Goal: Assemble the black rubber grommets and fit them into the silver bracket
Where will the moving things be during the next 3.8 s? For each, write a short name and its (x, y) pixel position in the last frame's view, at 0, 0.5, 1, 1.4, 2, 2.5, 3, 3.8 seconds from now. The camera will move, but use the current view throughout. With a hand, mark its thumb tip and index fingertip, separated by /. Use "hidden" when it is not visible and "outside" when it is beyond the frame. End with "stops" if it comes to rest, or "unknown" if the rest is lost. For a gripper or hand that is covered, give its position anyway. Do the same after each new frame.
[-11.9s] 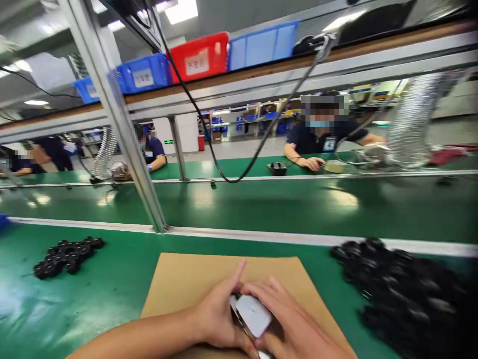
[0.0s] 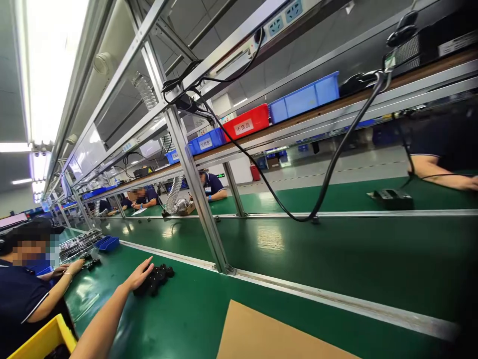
bunch of round black caps: (154, 279) (164, 279) (181, 285) (189, 289) (209, 300) stops
round black cap: hidden hidden hidden hidden (184, 268) (184, 265) (185, 263) outside
left hand: (155, 268)/(154, 260) (168, 272)/(167, 261) (185, 276)/(183, 262) (195, 279)/(190, 263) (214, 284)/(207, 270) (197, 266)/(196, 255) (192, 264)/(190, 257) outside/(353, 319)

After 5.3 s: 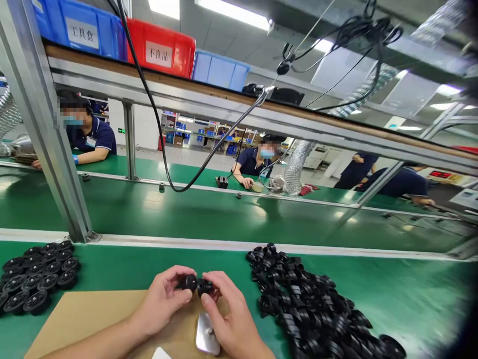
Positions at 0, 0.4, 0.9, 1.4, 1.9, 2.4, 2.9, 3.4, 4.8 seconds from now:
round black cap: (189, 283) (188, 286) (187, 289) (190, 287) (189, 288) (188, 288) (188, 289) (188, 290) (188, 295)
left hand: (193, 295)/(195, 279) (191, 296)/(194, 279) (188, 285)/(195, 281) (185, 285)/(195, 271) (191, 294)/(197, 274) (194, 295)/(198, 280) (194, 299)/(196, 278) (194, 303)/(196, 281) (194, 312)/(199, 290)
right hand: (206, 301)/(200, 282) (205, 299)/(199, 282) (203, 298)/(198, 282) (204, 296)/(199, 282) (204, 297)/(199, 283) (204, 298)/(198, 283) (203, 299)/(199, 284) (204, 301)/(198, 286) (199, 304)/(199, 300)

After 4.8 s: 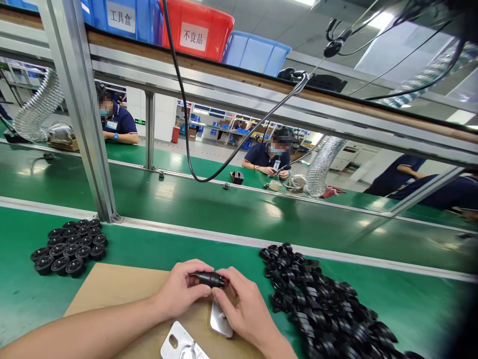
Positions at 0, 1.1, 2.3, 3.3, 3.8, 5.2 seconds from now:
black ribbed rubber grommet: (217, 280) (220, 274) (230, 252) stops
round black cap: (204, 278) (210, 270) (229, 255) stops
black ribbed rubber grommet: hidden hidden (270, 255) (260, 260) (260, 264) (218, 282)
round black cap: hidden hidden hidden (160, 242) (180, 255) (201, 271)
left hand: (211, 294)/(216, 275) (209, 276)/(209, 254) (111, 260)/(120, 249) (156, 247)/(165, 241) (187, 260)/(185, 252) (208, 283)/(207, 263)
right hand: (215, 287)/(215, 284) (221, 280)/(217, 267) (272, 258)/(269, 251) (257, 262)/(255, 252) (256, 265)/(255, 254) (219, 290)/(215, 273)

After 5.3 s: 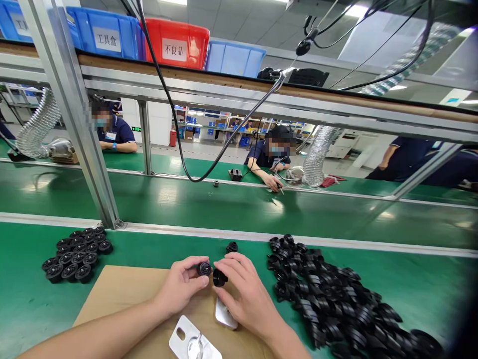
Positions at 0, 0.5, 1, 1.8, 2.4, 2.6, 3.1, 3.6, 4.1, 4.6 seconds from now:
left hand: (211, 280)/(210, 260) (208, 277)/(212, 260) (208, 273)/(213, 262) (207, 267)/(211, 265) (208, 268)/(212, 266) (208, 268)/(213, 266) (212, 276)/(215, 264) (210, 274)/(211, 260) (209, 276)/(211, 260) (211, 280)/(213, 266)

